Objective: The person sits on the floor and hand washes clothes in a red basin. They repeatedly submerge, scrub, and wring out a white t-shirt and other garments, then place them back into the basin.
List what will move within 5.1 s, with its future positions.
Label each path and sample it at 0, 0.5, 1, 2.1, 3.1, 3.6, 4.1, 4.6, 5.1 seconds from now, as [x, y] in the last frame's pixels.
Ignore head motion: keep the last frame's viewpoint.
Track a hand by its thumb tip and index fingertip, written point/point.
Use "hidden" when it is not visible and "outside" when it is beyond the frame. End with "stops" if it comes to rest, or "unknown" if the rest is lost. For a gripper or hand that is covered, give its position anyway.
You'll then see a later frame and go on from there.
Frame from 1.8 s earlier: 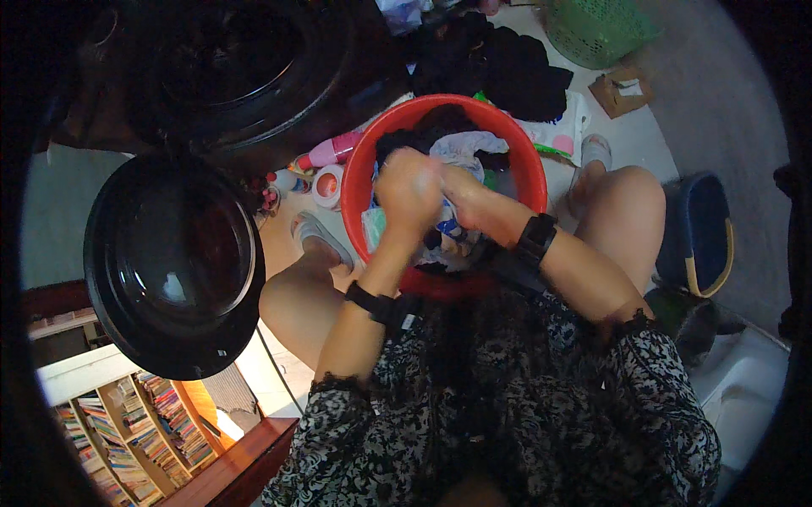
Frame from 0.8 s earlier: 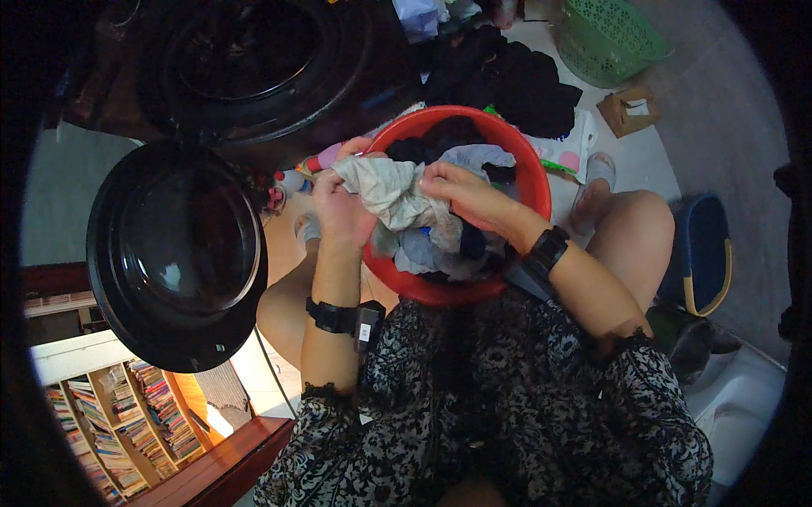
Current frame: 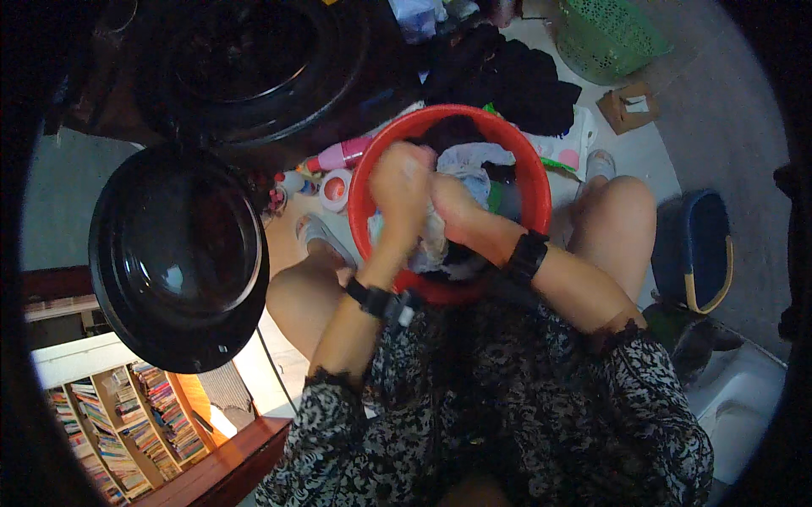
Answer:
white t-shirt with blue print and navy sleeves: [431, 231] [446, 239] [463, 229] [423, 214] [413, 205] [408, 202] [406, 197] [443, 182] [398, 171]
left hand: [427, 157]/[423, 162] [451, 167]/[440, 166] [444, 172]/[431, 170] [427, 143]/[416, 163] [389, 129]/[401, 136] [369, 130]/[390, 148] [358, 131]/[379, 151] [438, 175]/[428, 140] [364, 161]/[351, 125]
right hand: [414, 166]/[408, 184] [423, 161]/[409, 170] [419, 158]/[410, 166] [415, 175]/[409, 183] [408, 168]/[394, 183] [408, 192]/[407, 195] [406, 190]/[408, 190] [430, 120]/[425, 126] [429, 160]/[421, 158]

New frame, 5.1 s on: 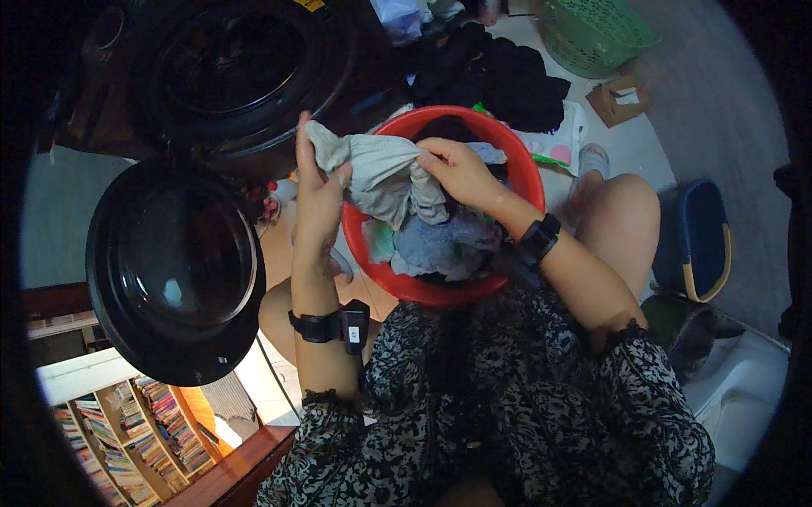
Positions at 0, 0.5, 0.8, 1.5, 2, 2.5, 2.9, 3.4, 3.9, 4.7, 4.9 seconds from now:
white t-shirt with blue print and navy sleeves: [387, 175] [471, 199] [414, 209] [424, 235] [448, 242] [452, 240] [427, 220] [427, 229] [428, 233] [401, 192] [391, 181]
left hand: [353, 167]/[338, 132] [465, 197]/[454, 182] [403, 135]/[404, 146] [433, 151]/[433, 159] [453, 169]/[450, 175] [453, 161]/[446, 181] [411, 132]/[417, 140] [376, 134]/[402, 143] [366, 130]/[396, 162] [361, 163]/[358, 136] [324, 162]/[315, 125]
right hand: [418, 163]/[410, 161] [441, 151]/[415, 162] [415, 182]/[404, 193] [421, 181]/[408, 188] [427, 182]/[415, 189] [422, 177]/[407, 185] [408, 190]/[412, 195] [416, 183]/[415, 194] [403, 195]/[400, 194] [453, 209]/[444, 171] [467, 174]/[457, 165]

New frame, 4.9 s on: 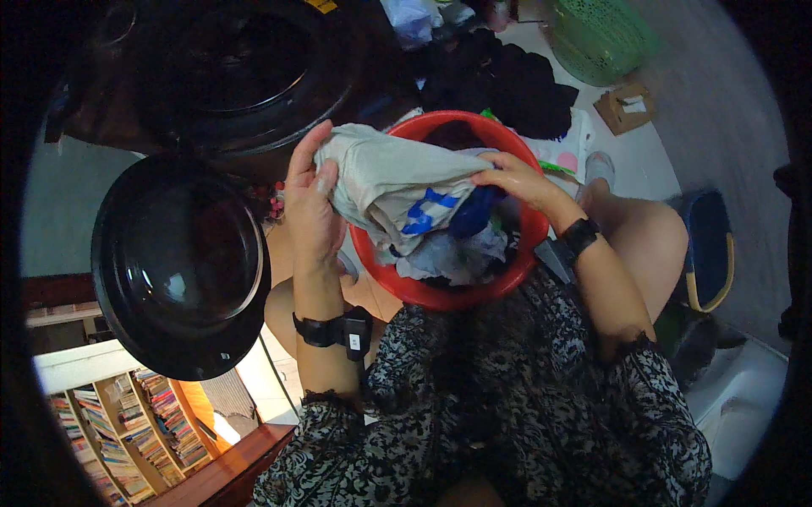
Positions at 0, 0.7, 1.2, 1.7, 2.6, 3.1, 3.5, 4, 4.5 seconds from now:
white t-shirt with blue print and navy sleeves: [400, 184] [424, 182] [462, 189] [394, 232] [445, 226] [459, 231] [474, 207] [455, 222] [467, 225]
left hand: [335, 163]/[327, 127] [327, 165]/[333, 141] [397, 216]/[398, 192] [356, 197]/[366, 166] [455, 188]/[439, 180] [470, 185]/[465, 188] [492, 212]/[485, 206] [435, 147]/[432, 160] [487, 207]/[496, 175]
right hand: [475, 179]/[465, 170] [496, 138]/[477, 143] [491, 148]/[479, 154] [425, 255]/[422, 226] [441, 191]/[426, 201] [455, 186]/[434, 197] [482, 171]/[462, 180] [456, 186]/[447, 200] [464, 238]/[449, 211]

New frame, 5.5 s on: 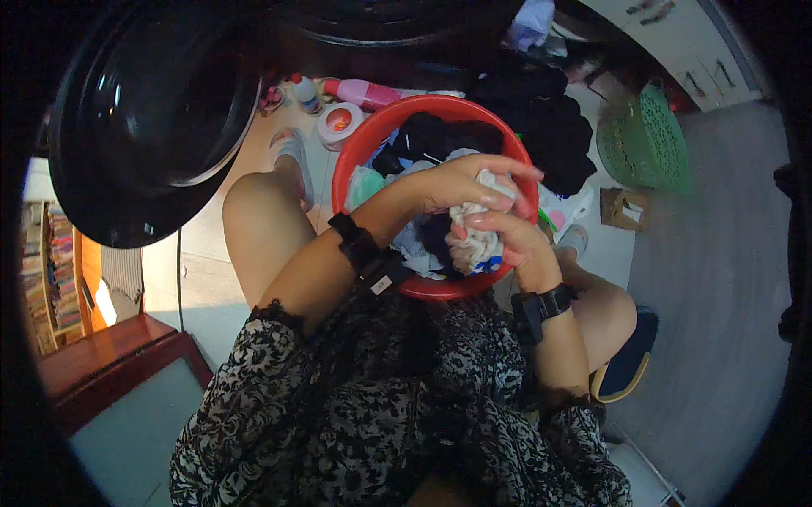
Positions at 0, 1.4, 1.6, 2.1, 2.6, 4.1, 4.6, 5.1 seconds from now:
white t-shirt with blue print and navy sleeves: [477, 228] [506, 203] [504, 194] [400, 171] hidden hidden hidden hidden
pale lavender-blue floral garment: [434, 184] [434, 184] [434, 184] [434, 184] [445, 208] [554, 200] [596, 151] [574, 124]
left hand: [510, 202]/[529, 182] [494, 217]/[493, 210] [487, 218]/[487, 197] [401, 129]/[400, 124] [409, 134]/[402, 136] [360, 185]/[358, 177] [485, 203]/[479, 159] [420, 87]/[432, 77]
right hand: [472, 216]/[463, 192] [529, 148]/[529, 172] [531, 150]/[526, 160] [488, 198]/[482, 198] [471, 213]/[472, 216] [601, 166]/[581, 148] [704, 139]/[695, 116] [715, 138]/[709, 120]

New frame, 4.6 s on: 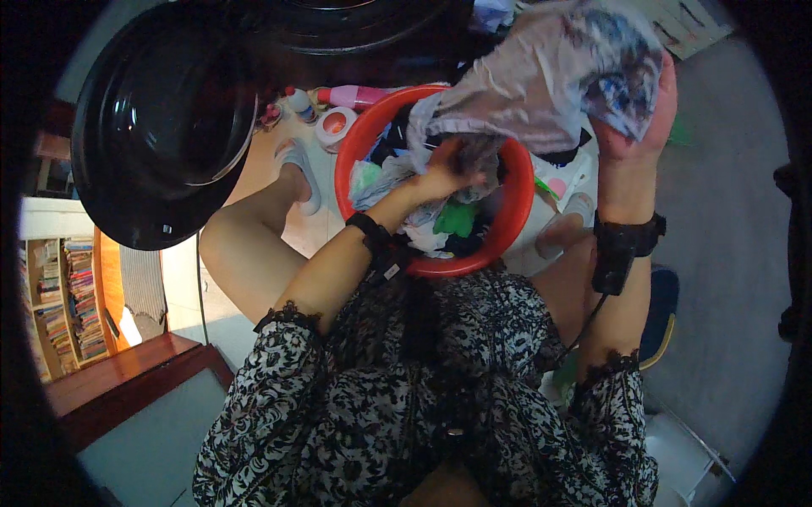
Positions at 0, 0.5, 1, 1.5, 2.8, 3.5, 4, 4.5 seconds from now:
pale lavender-blue floral garment: [546, 79] [518, 60] [488, 115] [556, 80] [441, 72] [441, 140] [451, 148] [447, 131]
left hand: [478, 176]/[467, 136] [390, 71]/[401, 62] [467, 135]/[458, 98] [449, 99]/[462, 88] [317, 7]/[341, 10] [413, 81]/[419, 79] [401, 113]/[415, 121] [423, 107]/[445, 107]
right hand: [654, 45]/[630, 20] [672, 50]/[657, 30] [554, 50]/[524, 43] [682, 55]/[655, 43] [600, 75]/[580, 64] [473, 134]/[456, 131] [495, 153]/[492, 148] [396, 214]/[357, 179]

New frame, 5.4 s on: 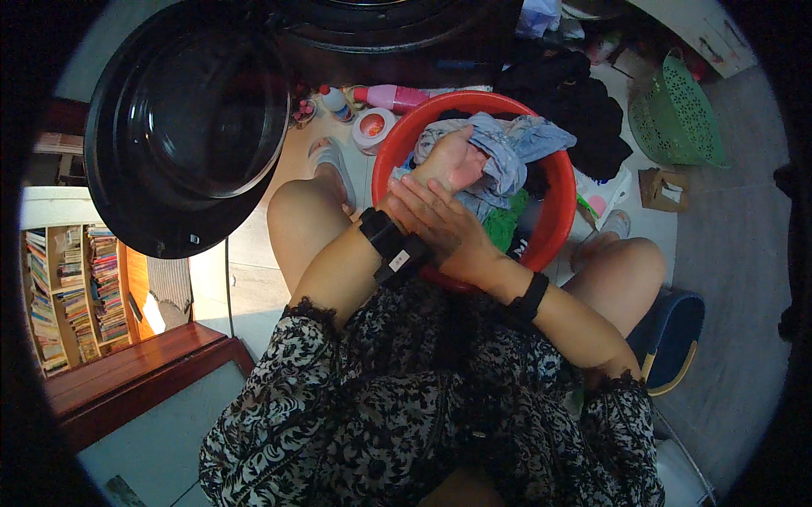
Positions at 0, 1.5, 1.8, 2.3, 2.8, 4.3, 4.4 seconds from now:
pale lavender-blue floral garment: [501, 155] [476, 144] [468, 159] [482, 163] [462, 149] [472, 189] [469, 189]
left hand: [471, 121]/[497, 124] [429, 103]/[445, 97] [447, 113]/[457, 113] [482, 132]/[491, 142] [436, 125]/[456, 110] [426, 186]/[414, 173] [425, 191]/[413, 184]
right hand: [423, 238]/[391, 199] [530, 163]/[516, 146] [584, 127]/[534, 115] [513, 156]/[512, 125] [553, 171]/[554, 157] [514, 221]/[513, 231] [518, 221]/[530, 226]

